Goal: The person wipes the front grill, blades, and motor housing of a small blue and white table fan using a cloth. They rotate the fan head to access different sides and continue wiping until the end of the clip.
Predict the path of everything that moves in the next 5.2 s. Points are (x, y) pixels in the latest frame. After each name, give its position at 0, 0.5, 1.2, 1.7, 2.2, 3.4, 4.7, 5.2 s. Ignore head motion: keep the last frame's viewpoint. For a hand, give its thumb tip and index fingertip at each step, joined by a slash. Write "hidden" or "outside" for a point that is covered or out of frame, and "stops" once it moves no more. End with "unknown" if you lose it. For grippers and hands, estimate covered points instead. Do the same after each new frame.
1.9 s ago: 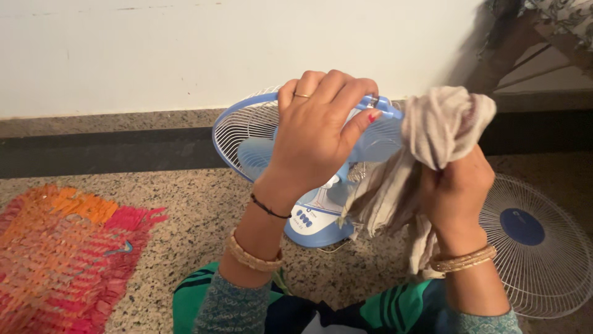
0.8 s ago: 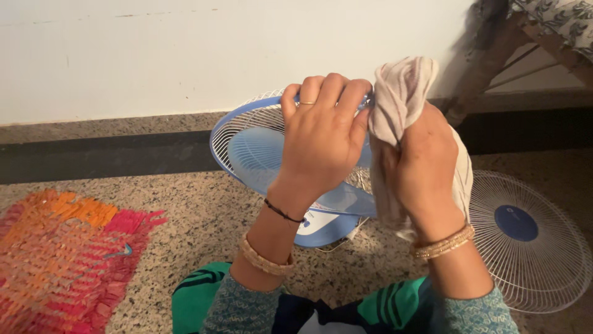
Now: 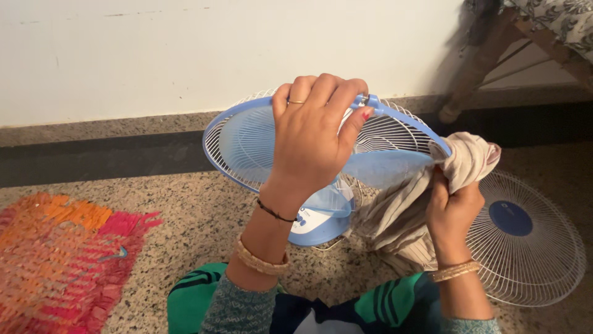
blue and white table fan: (324, 169) (316, 169) (317, 168) (327, 173) (313, 173) (324, 159) (301, 159) (289, 163)
beige striped cloth: (431, 190) (405, 130) (438, 156) (432, 199) (425, 154) (442, 193) (328, 206) (331, 196)
left hand: (370, 109)/(366, 93) (370, 109)/(368, 88) (376, 109)/(369, 87) (372, 112)/(367, 94) (362, 114)/(364, 91) (280, 103)/(271, 81) (261, 117)/(293, 126) (295, 120)/(289, 84)
right hand: (439, 168)/(449, 158) (399, 140)/(400, 111) (433, 145)/(446, 134) (434, 178)/(444, 169) (419, 154)/(426, 134) (447, 168)/(452, 161) (309, 239)/(319, 202) (327, 210)/(317, 163)

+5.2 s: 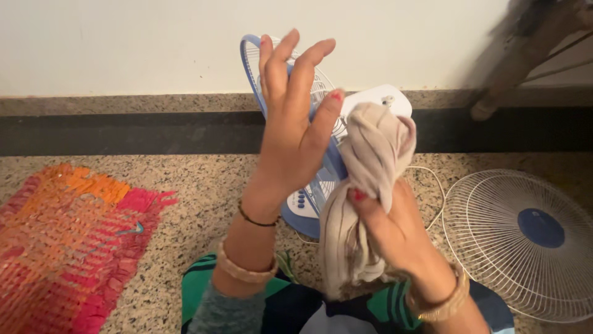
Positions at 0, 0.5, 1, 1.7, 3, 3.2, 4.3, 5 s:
blue and white table fan: (324, 144) (327, 139) (322, 139) (332, 139) (310, 129) stops
beige striped cloth: (364, 181) (349, 149) (376, 188) (392, 246) (354, 149) (355, 154) (354, 157) (362, 151)
left hand: (334, 98)/(331, 60) (319, 98)/(319, 54) (332, 103)/(308, 53) (379, 177)/(341, 99) (284, 155)/(282, 95) (288, 146)/(250, 98) (309, 153)/(308, 137) (309, 155)/(308, 138)
right hand: (360, 195)/(351, 147) (339, 101)/(318, 81) (384, 210)/(376, 168) (410, 238)/(396, 226) (335, 94)/(338, 92) (333, 96)/(338, 94) (329, 95)/(338, 98) (325, 154)/(323, 124)

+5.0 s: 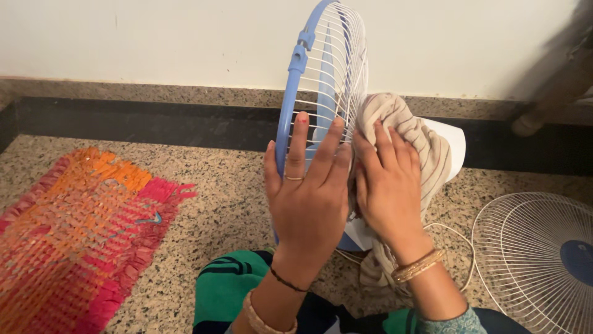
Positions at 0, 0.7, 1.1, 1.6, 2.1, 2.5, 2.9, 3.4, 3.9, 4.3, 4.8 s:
beige striped cloth: (400, 162) (389, 159) (401, 166) (390, 163) (388, 166) (400, 166) (390, 160) (393, 168) (404, 164) (391, 161) (390, 168)
left hand: (345, 165)/(344, 146) (344, 167)/(347, 151) (345, 167)/(345, 150) (342, 167)/(346, 147) (340, 167)/(343, 153) (345, 167)/(345, 153) (340, 167)/(344, 156) stops
right hand: (358, 162)/(359, 131) (364, 112)/(370, 93) (357, 160)/(361, 128) (360, 121)/(365, 99) (362, 107)/(372, 103) (355, 162)/(360, 130) (361, 115)/(369, 100) (371, 105)/(380, 104) (355, 163)/(359, 133) (363, 115)/(372, 100) (367, 110)/(376, 101)

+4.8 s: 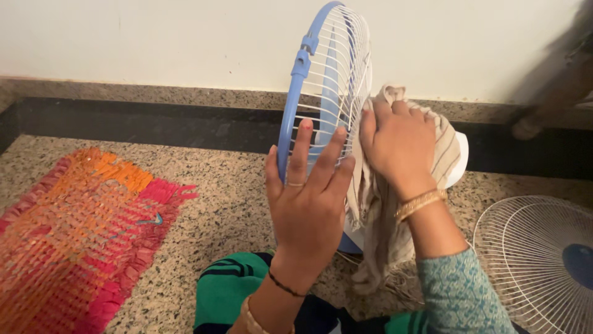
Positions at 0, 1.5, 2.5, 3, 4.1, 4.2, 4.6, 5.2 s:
beige striped cloth: (391, 172) (398, 170) (342, 187) (343, 144) (344, 161) (341, 144) (348, 115) (343, 192)
left hand: (346, 174)/(348, 163) (346, 177)/(351, 162) (313, 161)/(293, 123) (309, 160)/(306, 129) (311, 158)/(305, 129) (311, 158)/(305, 130) (310, 158)/(308, 128) (308, 155)/(303, 127)
right hand: (368, 115)/(377, 105) (362, 131)/(370, 107) (349, 225)/(341, 190) (329, 124)/(328, 79) (330, 173)/(328, 138) (335, 140)/(332, 103) (344, 58)/(343, 30) (323, 211)/(331, 181)

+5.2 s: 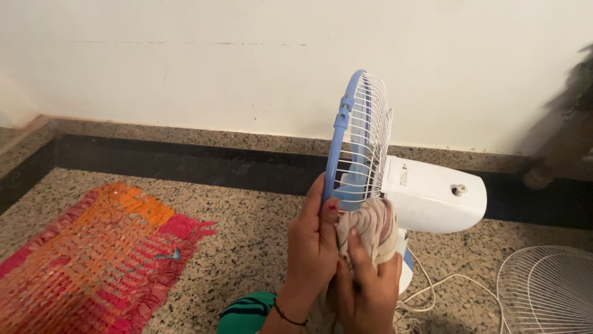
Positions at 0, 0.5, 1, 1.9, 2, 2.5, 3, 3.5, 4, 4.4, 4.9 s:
blue and white table fan: (380, 186) (381, 194) (383, 201) (387, 207) (385, 207) (386, 208) (383, 205) stops
beige striped cloth: (365, 239) (362, 193) (368, 243) (370, 221) (379, 199) (363, 273) (360, 265) (370, 240) (367, 281) (368, 269) (373, 278)
left hand: (332, 202)/(327, 174) (331, 204)/(329, 175) (331, 207)/(331, 176) (321, 215)/(326, 185) (323, 221)/(330, 189) (325, 220)/(331, 188) (337, 226)/(333, 201) (336, 227)/(334, 205) (340, 226)/(339, 207) (342, 228)/(340, 210) (339, 228)/(338, 211)
right hand: (344, 257)/(353, 228) (361, 139)/(363, 111) (364, 227)/(369, 198) (355, 178)/(365, 156) (374, 149)/(381, 126) (358, 260)/(362, 240) (370, 242)/(377, 210) (378, 206)/(388, 178) (373, 256)/(382, 231) (367, 264)/(367, 243) (368, 264)/(374, 242)

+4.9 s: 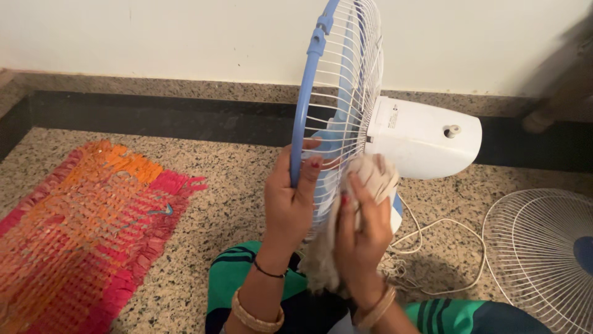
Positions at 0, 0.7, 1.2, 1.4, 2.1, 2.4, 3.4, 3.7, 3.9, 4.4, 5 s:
beige striped cloth: (354, 209) (364, 182) (340, 173) (349, 184) (357, 185) (356, 185) (338, 203) (353, 173) (357, 169) (350, 220) (360, 139)
left hand: (316, 159)/(317, 145) (316, 160)/(320, 148) (314, 164)/(318, 147) (311, 157)/(319, 146) (326, 166)/(329, 161) (328, 165)/(330, 165) (306, 173)/(327, 172) (308, 170)/(323, 191) (307, 172)/(326, 190) (309, 173)/(334, 178) (311, 179)/(330, 199)
right hand: (349, 197)/(355, 174) (368, 159)/(372, 137) (322, 190)/(321, 168) (350, 165)/(348, 145) (348, 186)/(347, 161) (349, 179)/(348, 154) (327, 206)/(321, 185) (354, 116)/(359, 85) (356, 123)/(362, 92) (327, 236)/(337, 216) (352, 103)/(355, 65)

